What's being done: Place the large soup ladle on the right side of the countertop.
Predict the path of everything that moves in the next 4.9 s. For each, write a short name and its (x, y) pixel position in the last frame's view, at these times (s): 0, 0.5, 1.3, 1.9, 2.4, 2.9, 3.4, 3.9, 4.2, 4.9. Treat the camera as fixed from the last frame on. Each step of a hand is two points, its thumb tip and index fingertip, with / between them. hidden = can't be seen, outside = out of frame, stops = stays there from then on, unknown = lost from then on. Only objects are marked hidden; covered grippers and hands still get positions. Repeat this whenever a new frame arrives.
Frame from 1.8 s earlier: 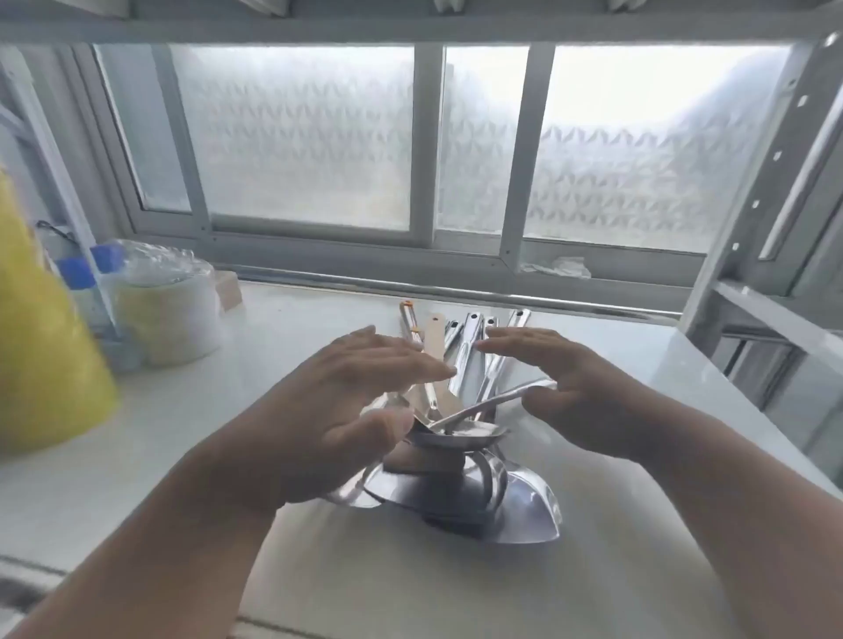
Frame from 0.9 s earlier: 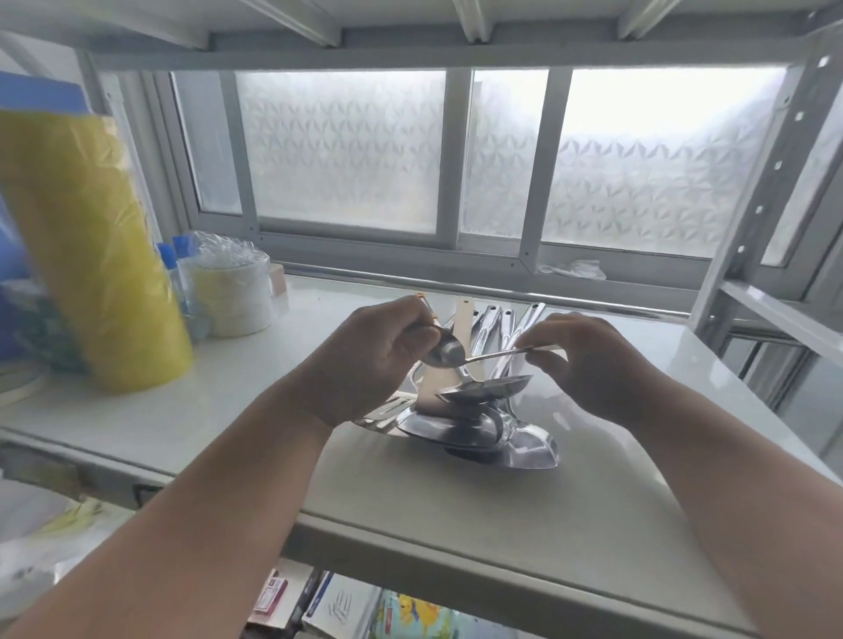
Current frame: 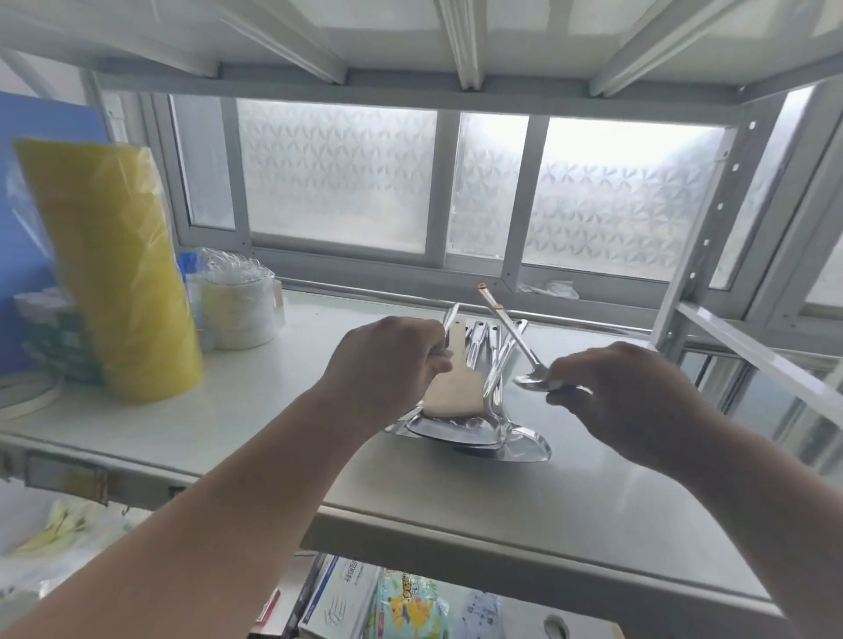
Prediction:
large steel ladle with orange-trimmed handle: (524, 349) (543, 353) (604, 314) (813, 232) (727, 309) (710, 363) (694, 352) (630, 305) (656, 322) (757, 397)
small steel ladle: (447, 329) (453, 376) stops
left hand: (452, 352)/(429, 356) (468, 313)/(492, 271) (461, 311)/(451, 299) (688, 343)/(643, 350) (699, 395)/(728, 404) (714, 444)/(699, 451) (727, 428)/(697, 399) (525, 217)/(516, 229) (602, 240)/(573, 242) (713, 426)/(701, 462)
right hand: (551, 395)/(546, 388) (596, 417)/(589, 422) (629, 377)/(617, 366) (665, 304)/(646, 322) (685, 345)/(678, 373) (683, 391)/(684, 405) (685, 368)/(676, 371) (704, 351)/(706, 353) (683, 377)/(677, 383) (747, 407)/(738, 434)

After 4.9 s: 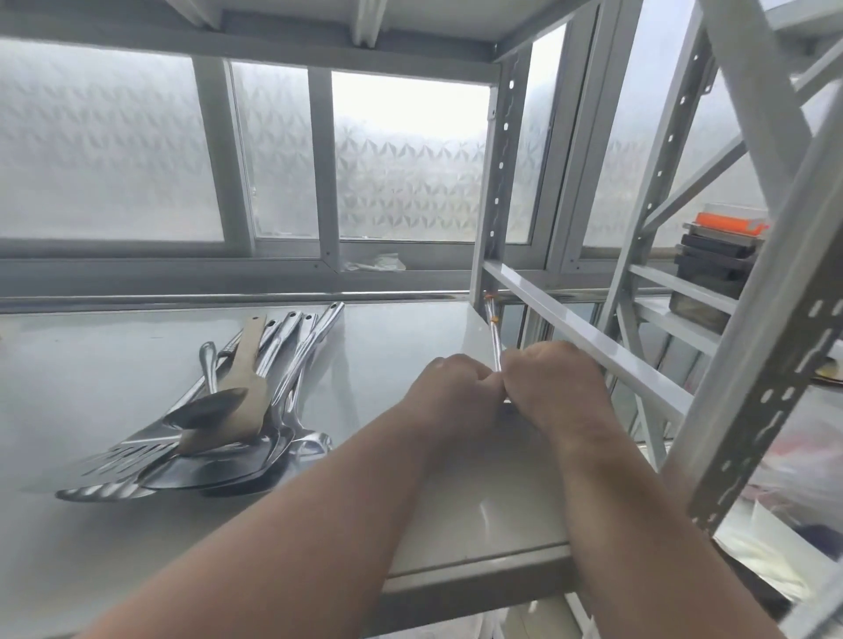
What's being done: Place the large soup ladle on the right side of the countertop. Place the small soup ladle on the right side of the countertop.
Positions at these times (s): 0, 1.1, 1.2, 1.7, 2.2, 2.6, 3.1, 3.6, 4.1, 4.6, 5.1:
large steel ladle with orange-trimmed handle: (497, 353) (501, 367) (503, 360) (477, 363) stops
small steel ladle: (211, 391) (211, 391) (211, 391) (255, 400) (216, 329) (421, 351) (443, 375) stops
wooden spatula: (241, 386) (241, 386) (241, 386) (241, 386) (241, 386) (241, 386) (241, 386) (61, 414) outside (247, 333) (386, 401)
left hand: (494, 380)/(482, 420) (545, 425)/(524, 420) (529, 427)/(510, 405) (222, 393)/(236, 353) (202, 375)/(206, 391) (373, 383)/(379, 350) (280, 406)/(279, 376) (73, 448)/(83, 415) outside (241, 346)/(239, 327) (379, 400)/(384, 404)
right hand: (516, 357)/(515, 382) (554, 322)/(518, 382) (546, 326)/(531, 388) (249, 397)/(245, 368) (237, 382)/(219, 389) (424, 366)/(423, 374) (314, 397)/(329, 371) (100, 437)/(112, 434) outside/(14, 419) (243, 428)/(223, 398) (351, 492)/(368, 488)

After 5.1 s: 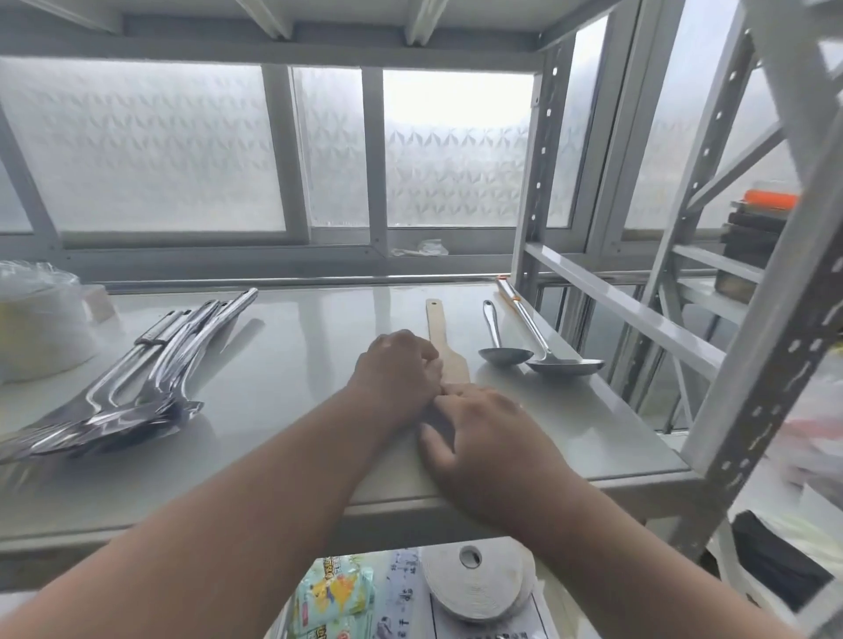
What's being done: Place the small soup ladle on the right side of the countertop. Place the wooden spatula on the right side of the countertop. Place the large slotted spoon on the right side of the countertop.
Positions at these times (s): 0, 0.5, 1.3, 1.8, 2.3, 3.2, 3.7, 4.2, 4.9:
wooden spatula: (445, 358) (455, 357) (432, 345) stops
solid steel spatula: (148, 402) (148, 402) (148, 402) (128, 383) (169, 362) (384, 357) (388, 362) (358, 327) (358, 327)
solid steel spatula: (178, 382) (178, 382) (178, 382) (178, 382) (178, 382) (178, 382) (178, 382) (178, 382) (90, 376)
left hand: (435, 361)/(439, 366) (446, 361)/(453, 357) (343, 337)/(346, 306) (94, 416)/(115, 421) (151, 364)/(163, 362) (392, 412)/(379, 374) (382, 408)/(384, 389) (297, 370)/(288, 315) (38, 431)/(80, 432)
right hand: (422, 426)/(432, 429) (431, 416)/(448, 386) (336, 391)/(342, 348) (75, 425)/(105, 438) (211, 358)/(175, 355) (421, 399)/(414, 396) (424, 403)/(427, 398) (354, 407)/(367, 363) (63, 435)/(111, 407)

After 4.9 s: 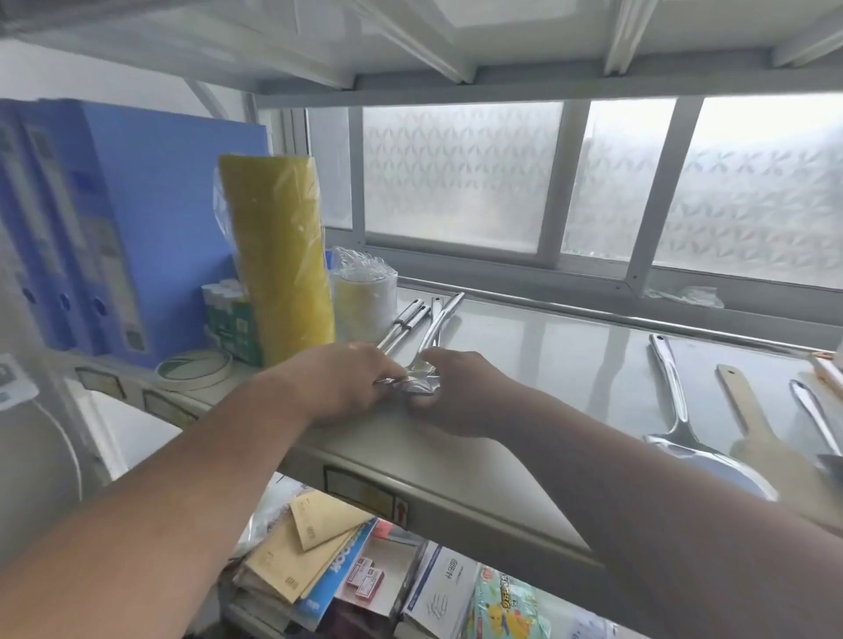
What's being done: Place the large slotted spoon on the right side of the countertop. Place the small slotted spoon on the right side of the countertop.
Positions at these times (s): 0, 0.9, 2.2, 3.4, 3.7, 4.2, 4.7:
solid steel spatula: (424, 356) (635, 391) (653, 387) stops
solid steel spatula: (436, 316) (436, 316) (456, 371) (636, 371) (659, 402) (680, 419) (646, 410)
slotted steel turner: (398, 329) (398, 329) (398, 329) (398, 329) (398, 329) (398, 329) (406, 348)
left hand: (387, 387)/(405, 396) (510, 383)/(521, 358) (442, 410)/(454, 393) (660, 426)/(640, 429) (653, 451)/(660, 455) (662, 451)/(665, 449) (400, 391)/(406, 396)
right hand: (404, 397)/(426, 383) (638, 414)/(629, 428) (493, 417)/(492, 383) (668, 431)/(650, 419) (664, 452)/(646, 444) (679, 453)/(675, 458) (432, 421)/(437, 412)

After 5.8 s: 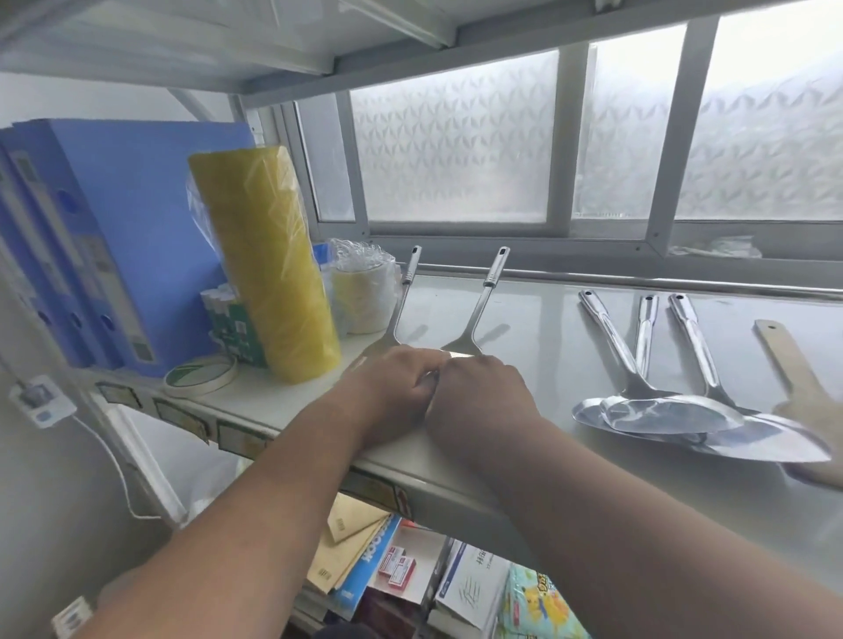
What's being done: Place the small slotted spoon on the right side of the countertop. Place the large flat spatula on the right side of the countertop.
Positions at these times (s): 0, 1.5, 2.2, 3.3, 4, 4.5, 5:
small steel ladle: outside outside outside outside outside outside (743, 384)
wooden spatula: (809, 402) (809, 402) (809, 402) (809, 402) (775, 398) (766, 368) (662, 380)
solid steel spatula: (718, 393) (718, 393) (741, 368) (537, 358) stops
solid steel spatula: (641, 366) (641, 366) (664, 355) (476, 347) stops
solid steel spatula: (635, 379) (635, 379) (653, 361) (454, 356) stops
slotted steel turner: (393, 329) (414, 322) (426, 349) stops
slotted steel turner: (470, 332) (423, 324) (434, 348) stops
left hand: (442, 378)/(462, 381) (410, 342)/(391, 375) (692, 429)/(732, 416) (702, 443)/(708, 393) (612, 417)/(645, 437) (755, 434)/(749, 443) (698, 420)/(719, 381)
right hand: (444, 395)/(429, 392) (423, 393)/(405, 374) (820, 473)/(711, 407) (760, 447)/(721, 397) (718, 468)/(688, 463) outside (791, 419)/(751, 383)

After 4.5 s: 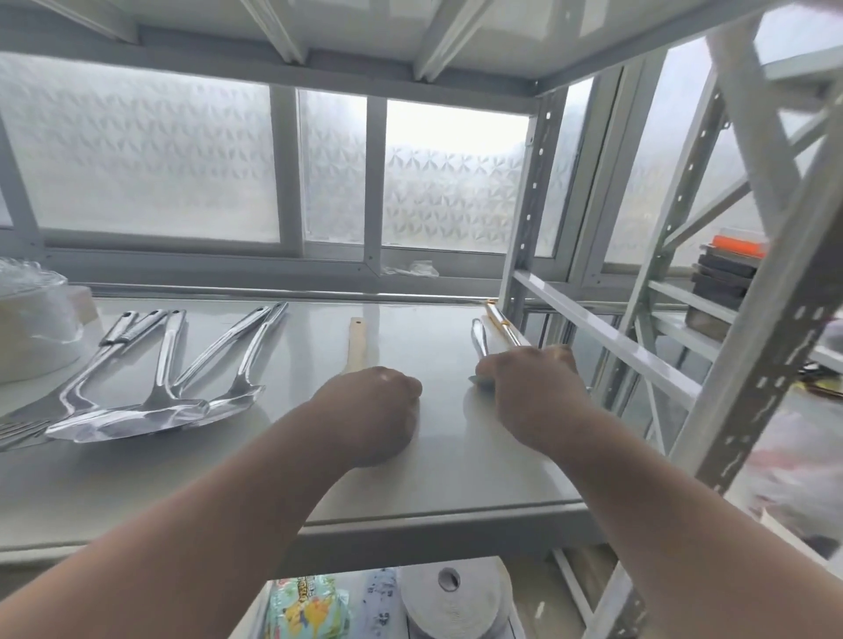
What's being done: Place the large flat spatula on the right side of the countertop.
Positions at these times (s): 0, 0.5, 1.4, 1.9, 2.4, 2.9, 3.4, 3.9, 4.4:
large steel ladle with orange-trimmed handle: (511, 333) (511, 333) (392, 317) (305, 325) (356, 287) (467, 196) (533, 247) (492, 320) (503, 331)
small steel ladle: (483, 358) (393, 368) stops
wooden spatula: (356, 356) (267, 377) stops
left hand: (404, 403)/(405, 410) (366, 401)/(384, 368) (337, 312)/(355, 256) unknown
right hand: (508, 384)/(490, 388) (413, 387)/(397, 366) (466, 393)/(438, 364) (430, 403)/(402, 383) (454, 364)/(451, 334) (446, 299)/(434, 309) (508, 293)/(507, 325) (523, 342)/(514, 354) (521, 359)/(522, 364)

